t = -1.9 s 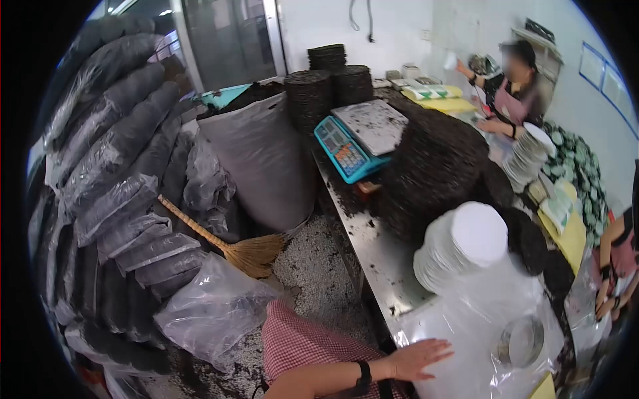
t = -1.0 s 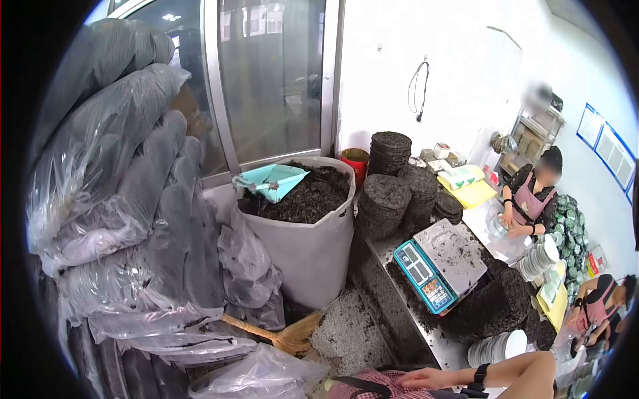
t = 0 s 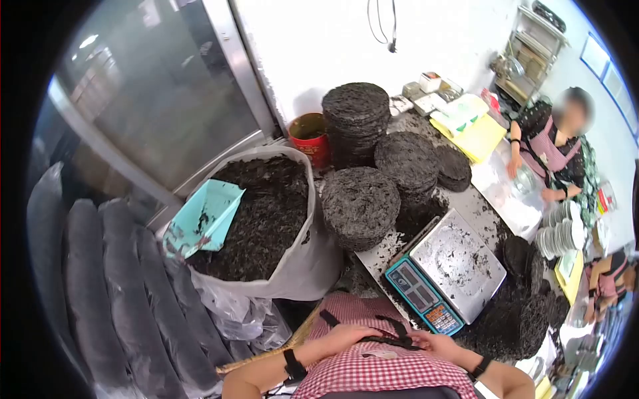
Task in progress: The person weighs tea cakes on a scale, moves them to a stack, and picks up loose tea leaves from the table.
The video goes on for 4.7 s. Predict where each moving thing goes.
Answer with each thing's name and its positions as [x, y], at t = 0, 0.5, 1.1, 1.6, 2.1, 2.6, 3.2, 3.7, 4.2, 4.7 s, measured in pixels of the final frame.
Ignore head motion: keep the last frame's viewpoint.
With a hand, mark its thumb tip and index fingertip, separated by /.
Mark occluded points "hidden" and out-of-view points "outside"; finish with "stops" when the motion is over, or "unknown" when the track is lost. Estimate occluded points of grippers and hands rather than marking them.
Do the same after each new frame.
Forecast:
dark round tea cake: hidden [359, 194] [439, 202] [463, 263] stops
thick stack of dark tea cakes: [521, 325] [521, 325] [521, 325] [521, 325] [516, 339] [502, 378] outside [473, 380] stops
left hand: [366, 338]/[381, 333] [314, 274]/[323, 267] [325, 196]/[318, 172] [426, 304]/[432, 302] [485, 314]/[480, 319] [480, 355]/[472, 355] [444, 378]/[437, 373] [447, 362]/[445, 365] [465, 393]/[475, 381] [460, 398]/[480, 384]
right hand: [416, 354]/[409, 339] [387, 276]/[389, 262] [438, 230]/[445, 220] [503, 336]/[522, 331] [497, 374]/[520, 362] outside outside outside/[482, 392] [500, 342]/[502, 342] [505, 357]/[507, 356]

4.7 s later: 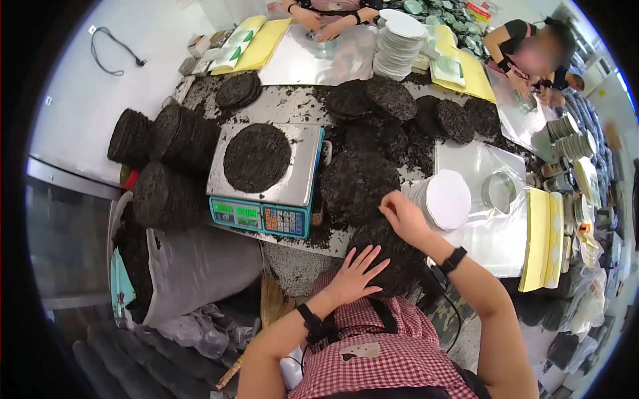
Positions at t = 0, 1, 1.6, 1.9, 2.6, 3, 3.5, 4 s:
dark round tea cake: [257, 158] [257, 158] [257, 180] [308, 140] hidden hidden hidden hidden
small stack of dark tea cakes: hidden [141, 191] [156, 196] [183, 184] [369, 127] [419, 107] stops
small stack of dark tea cakes: hidden hidden hidden hidden hidden hidden [250, 185] [294, 176]
left hand: [381, 291]/[389, 261] [153, 216]/[130, 211] [141, 216]/[126, 211] [144, 200]/[138, 189] [243, 179]/[244, 158] [147, 205]/[143, 211] [165, 187]/[152, 171] [213, 161]/[217, 154]
right hand: [384, 211]/[387, 208] [286, 275]/[286, 262] [248, 210]/[241, 187] [282, 158]/[300, 152] [387, 113]/[402, 108] [341, 137]/[345, 133] [189, 197]/[189, 166] [235, 178]/[254, 157]

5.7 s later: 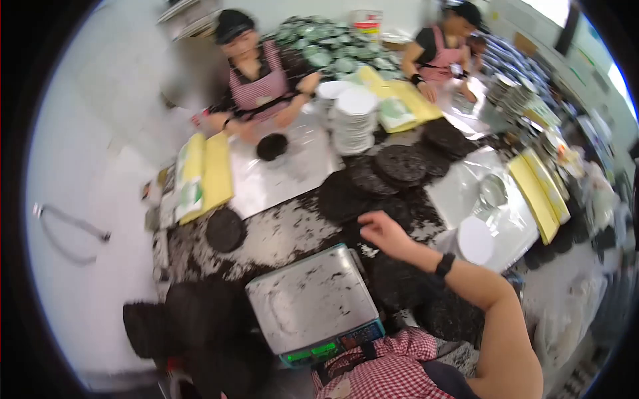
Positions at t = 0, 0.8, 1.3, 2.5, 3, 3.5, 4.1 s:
stack of dark tea cakes: hidden [283, 331] [297, 301] [264, 220] stops
stack of dark tea cakes: hidden [193, 314] [193, 314] [205, 310] [248, 310] [297, 313] [265, 314]
left hand: [237, 398]/[227, 391] [294, 362]/[280, 342] [318, 342]/[292, 323] [198, 332]/[197, 339] [233, 357]/[219, 336] [285, 353]/[270, 332] [244, 355]/[232, 340]
right hand: [364, 235]/[362, 222] [315, 353]/[309, 322] [329, 306]/[328, 299] [274, 244]/[271, 241] [246, 365]/[228, 343] [302, 361]/[292, 340] [306, 328]/[307, 292]

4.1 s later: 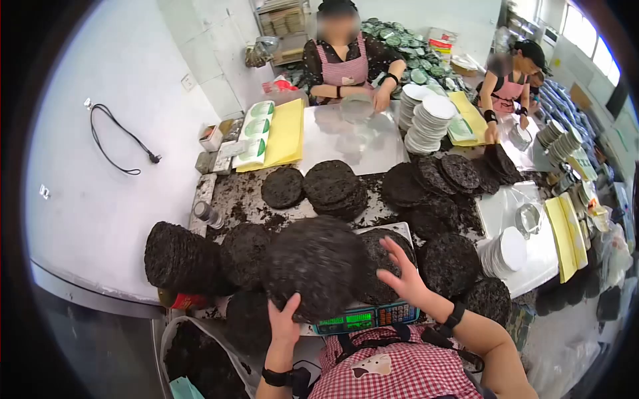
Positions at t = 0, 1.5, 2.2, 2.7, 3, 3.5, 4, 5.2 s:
stack of dark tea cakes: [318, 267] [390, 176] stops
stack of dark tea cakes: [248, 254] [256, 240] [366, 267] [358, 271] [386, 264] [496, 161] stops
stack of dark tea cakes: hidden hidden [263, 253] [263, 253] [263, 253] [258, 258] [257, 239] [391, 244]
left hand: [296, 296]/[283, 280] [232, 264]/[234, 263] [357, 293]/[348, 277] [335, 295]/[331, 282] [358, 285]/[362, 277] [245, 269]/[246, 271] [236, 259]/[244, 252] [372, 274]/[365, 258]
right hand: [379, 274]/[387, 240] [432, 210]/[429, 209] [390, 278]/[391, 259] [382, 309]/[376, 280] [418, 264]/[410, 261] [498, 173]/[504, 185] [423, 227]/[420, 221] [427, 256]/[431, 239]

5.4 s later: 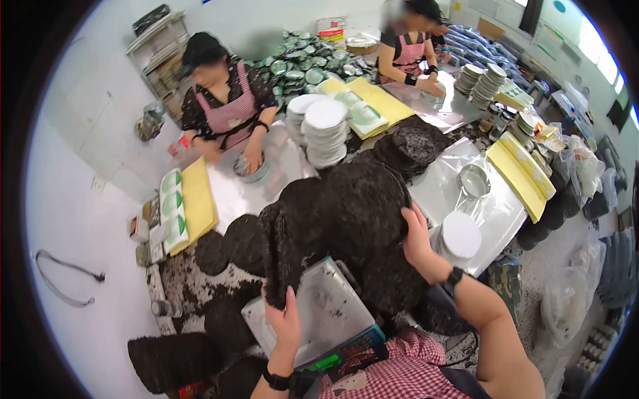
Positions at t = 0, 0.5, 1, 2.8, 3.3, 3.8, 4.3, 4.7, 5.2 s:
stack of dark tea cakes: [361, 204] [419, 138] stops
stack of dark tea cakes: [230, 319] [230, 319] [230, 319] [230, 319] [230, 319] [230, 319] [233, 320] [236, 326] [215, 327]
left hand: [291, 293]/[274, 275] [359, 225]/[356, 194] [355, 222]/[353, 201] outside unknown
right hand: [403, 209]/[397, 199] [439, 124]/[441, 123] [428, 129]/[428, 129] [368, 176]/[367, 181] unknown

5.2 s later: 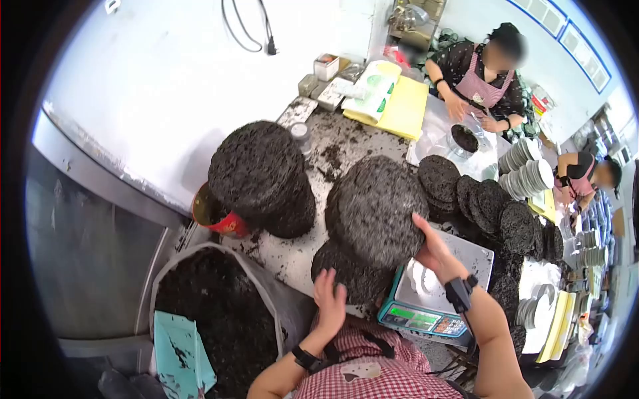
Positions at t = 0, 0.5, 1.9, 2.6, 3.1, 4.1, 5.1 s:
stack of dark tea cakes: [377, 210] [350, 272] [464, 274] [516, 227] stops
stack of dark tea cakes: hidden hidden [468, 281] [364, 272] [447, 279] [382, 156] [382, 156]
small stack of dark tea cakes: hidden hidden hidden hidden [407, 285] [364, 267] [463, 275]
left hand: [343, 289]/[330, 271] [323, 287]/[303, 278] [495, 321]/[506, 296] [343, 294]/[341, 285] [451, 311]/[435, 290] [339, 277]/[304, 274] [443, 298]/[433, 284]
right hand: [414, 216]/[400, 216] [362, 320]/[362, 290] [508, 291]/[511, 286] [525, 270]/[524, 266] [466, 314]/[471, 289] [444, 187]/[435, 188] [473, 298]/[476, 279]

